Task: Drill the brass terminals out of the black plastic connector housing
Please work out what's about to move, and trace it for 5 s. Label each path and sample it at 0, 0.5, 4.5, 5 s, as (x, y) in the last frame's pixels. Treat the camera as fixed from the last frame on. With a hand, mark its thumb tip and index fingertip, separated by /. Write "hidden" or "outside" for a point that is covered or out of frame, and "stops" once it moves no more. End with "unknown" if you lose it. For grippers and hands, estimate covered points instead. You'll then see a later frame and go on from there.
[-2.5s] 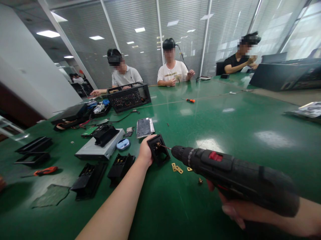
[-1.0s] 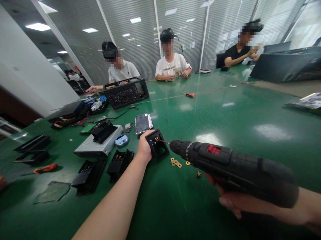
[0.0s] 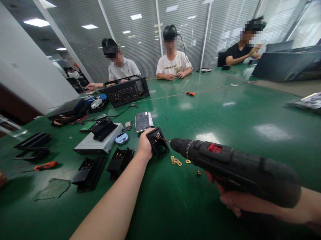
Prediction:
right hand: (216, 199)/(212, 191) (216, 199)/(212, 190) (219, 201)/(217, 195) (218, 200)/(214, 193)

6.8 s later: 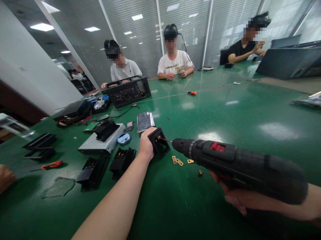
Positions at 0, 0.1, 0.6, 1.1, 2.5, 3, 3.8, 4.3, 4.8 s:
black and red cordless drill: (242, 169) (242, 169) (242, 168) (242, 169) (241, 168) (241, 169) (240, 169) (240, 168) (235, 166)
right hand: (221, 200)/(213, 185) (221, 200)/(215, 187) (221, 200)/(216, 190) (221, 203)/(218, 192) (221, 204)/(215, 192) (222, 205)/(213, 192) (218, 200)/(213, 190) (219, 202)/(215, 191) (221, 208)/(202, 180)

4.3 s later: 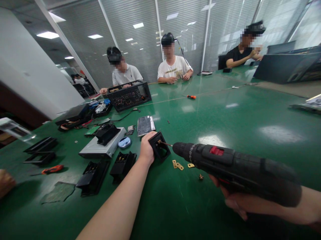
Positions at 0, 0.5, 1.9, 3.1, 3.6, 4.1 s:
black and red cordless drill: (240, 172) (235, 170) (234, 168) (231, 167) (233, 167) (236, 167)
right hand: (220, 207)/(216, 197) (222, 213)/(203, 185) (222, 212)/(210, 190) (217, 206)/(208, 188) (224, 206)/(206, 182) (222, 205)/(206, 186)

